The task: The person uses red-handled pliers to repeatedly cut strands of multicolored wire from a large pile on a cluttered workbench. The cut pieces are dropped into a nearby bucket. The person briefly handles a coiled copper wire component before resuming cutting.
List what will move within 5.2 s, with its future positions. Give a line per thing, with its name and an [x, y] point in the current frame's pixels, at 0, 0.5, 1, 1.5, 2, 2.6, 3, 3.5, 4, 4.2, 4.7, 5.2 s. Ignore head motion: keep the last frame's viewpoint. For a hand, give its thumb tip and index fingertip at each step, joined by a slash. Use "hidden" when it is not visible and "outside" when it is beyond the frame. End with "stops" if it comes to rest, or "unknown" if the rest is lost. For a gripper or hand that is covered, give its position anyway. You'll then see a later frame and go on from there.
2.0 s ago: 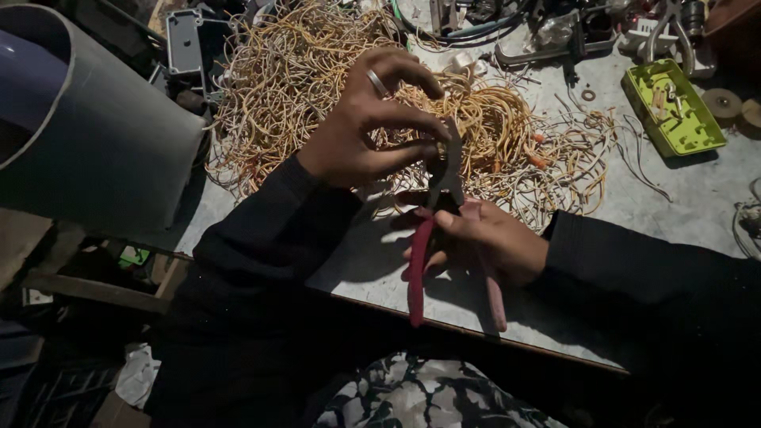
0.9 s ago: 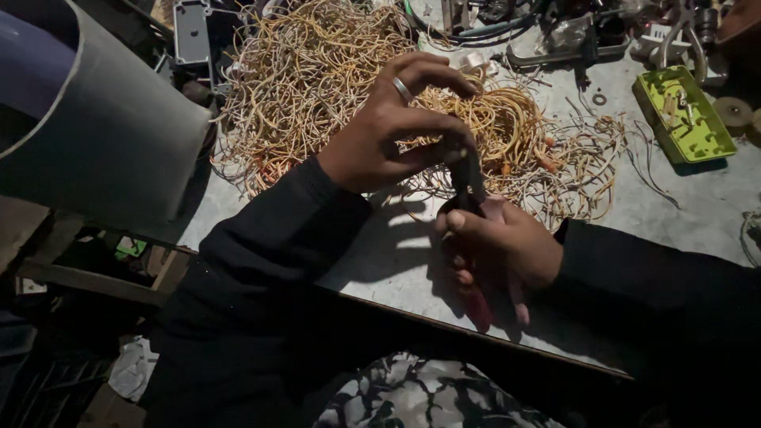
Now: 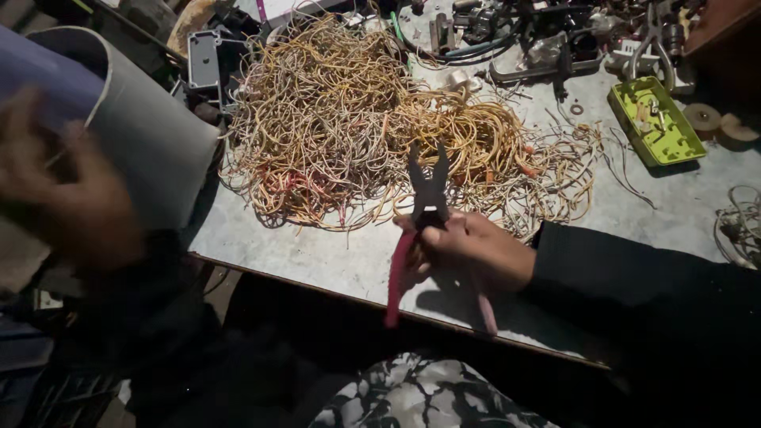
red-handled pliers: [432, 220] [429, 247] [434, 247] [437, 242] [439, 240] [437, 239] [437, 238] [438, 237] [450, 214] stops
yellow wire bunch with orange connectors: [470, 134] [470, 134] [457, 89] [472, 100] [477, 98] [465, 95] [477, 108] [475, 100] [479, 109] [473, 107] stops
thin wire strand: hidden hidden hidden hidden hidden hidden hidden hidden [434, 94] [445, 101] [455, 154] [455, 161]
left hand: [98, 134]/[56, 112] [444, 156]/[465, 128] [417, 84]/[420, 77] [440, 106]/[446, 96] [438, 117]/[443, 93] [423, 89]/[425, 85] [429, 103]/[439, 87] [442, 127]/[442, 110] [433, 86]/[433, 84] [435, 102]/[438, 94] [445, 162]/[452, 149] [446, 168]/[455, 155]
right hand: [429, 234]/[403, 231] [430, 273]/[398, 256] [438, 265]/[410, 257] [439, 261]/[410, 252] [440, 258]/[413, 254] [439, 256]/[414, 255] [439, 255]/[412, 253] [439, 254]/[413, 254] [449, 222]/[417, 225] [451, 216]/[419, 214] [451, 213]/[423, 216] [449, 222]/[419, 217]

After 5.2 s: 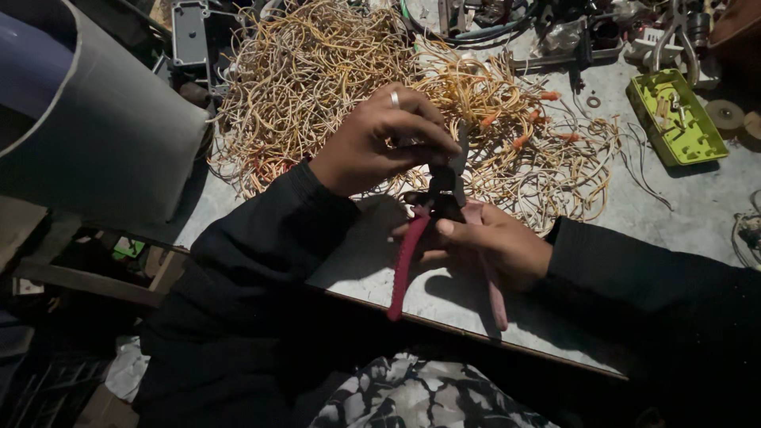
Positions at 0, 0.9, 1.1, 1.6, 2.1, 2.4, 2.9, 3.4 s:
red-handled pliers: [447, 208] [455, 214] [455, 223] [469, 218] [469, 219] [460, 221] [475, 188] [454, 218]
thin wire strand: [452, 156] [447, 158] [446, 163] [451, 154] [418, 104] [24, 169] hidden hidden
left hand: [442, 164]/[453, 150] [439, 157]/[451, 147] [439, 160]/[451, 150] [447, 158]/[455, 144] [423, 111]/[427, 93] [170, 107]/[146, 100] [150, 147]/[137, 143] [181, 168]/[164, 156]
right hand: [444, 223]/[412, 215] [445, 221]/[413, 220] [446, 214]/[417, 230] [451, 207]/[439, 226] [446, 220]/[439, 220] [442, 221]/[429, 224] [454, 206]/[449, 195] [449, 247]/[445, 202]

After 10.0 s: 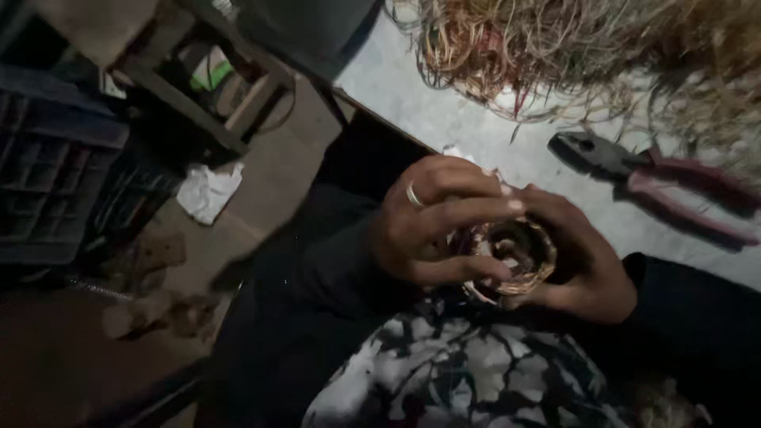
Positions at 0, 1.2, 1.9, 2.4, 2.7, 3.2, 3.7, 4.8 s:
copper-coil motor with white housing: [499, 244] [520, 247] [538, 241] [542, 237] [537, 241] [535, 238] [541, 235] [588, 188]
left hand: [504, 285]/[518, 204] [483, 266]/[499, 263] [505, 280]/[523, 258] [509, 278]/[527, 251] [507, 278]/[518, 212] [505, 280]/[523, 189] [502, 268]/[528, 182] [529, 258]/[532, 196]
right hand: [511, 297]/[521, 195] [523, 316]/[535, 209] [564, 308]/[558, 195] [575, 297]/[559, 190] [559, 300]/[551, 192] [553, 301]/[556, 184] [540, 320]/[580, 167] [664, 206]/[585, 166]

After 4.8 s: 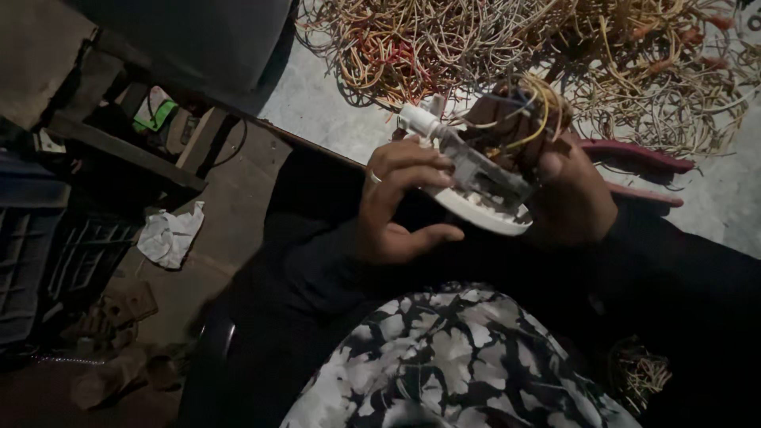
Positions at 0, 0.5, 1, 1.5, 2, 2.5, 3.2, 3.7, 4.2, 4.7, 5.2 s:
copper-coil motor with white housing: [493, 155] [475, 182] [471, 184] [471, 184] [480, 186] [484, 159] [531, 169] outside hidden hidden hidden
left hand: [461, 236]/[442, 177] [445, 272]/[413, 232] [457, 279]/[421, 233] [455, 272]/[432, 246] [441, 251]/[440, 254] [449, 207]/[445, 196] [463, 213]/[494, 185] [467, 188]/[475, 144] [467, 156]/[473, 120] [466, 141]/[483, 120] [465, 139]/[481, 118]
right hand: [557, 156]/[494, 132] [501, 224]/[508, 114] [500, 237]/[496, 117] [513, 245]/[494, 127] [526, 247]/[505, 132] [568, 171]/[498, 97] [576, 109]/[531, 113] outside outside outside outside

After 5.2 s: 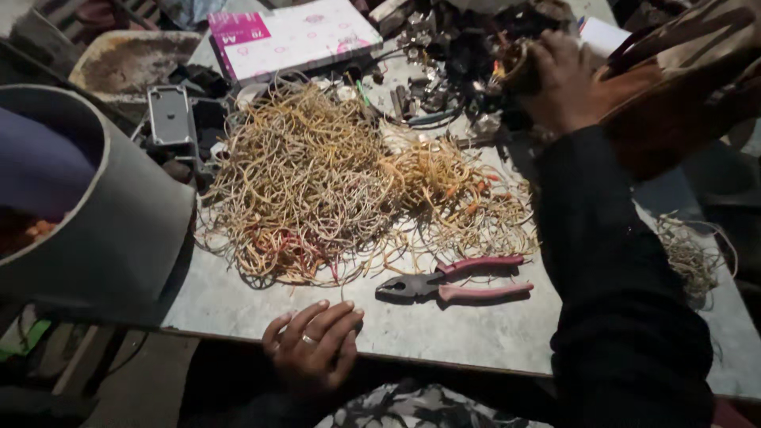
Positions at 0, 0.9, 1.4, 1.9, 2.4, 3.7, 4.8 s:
red-handled pliers: [449, 284] [449, 284] [449, 284] [465, 267] [490, 245] [493, 227] [485, 239]
copper-coil motor with white housing: [535, 65] [559, 82] stops
left hand: [351, 331]/[356, 312] [358, 336]/[360, 320] [365, 347]/[361, 321] [489, 235]/[504, 218] [450, 209]/[456, 200] [454, 203]/[459, 189] [461, 212]/[461, 197]
right hand: [520, 96]/[531, 48] [495, 123]/[485, 90] [477, 277]/[466, 263] [479, 292]/[460, 282] [504, 255]/[484, 230] [507, 211]/[469, 242] [489, 250]/[464, 250]

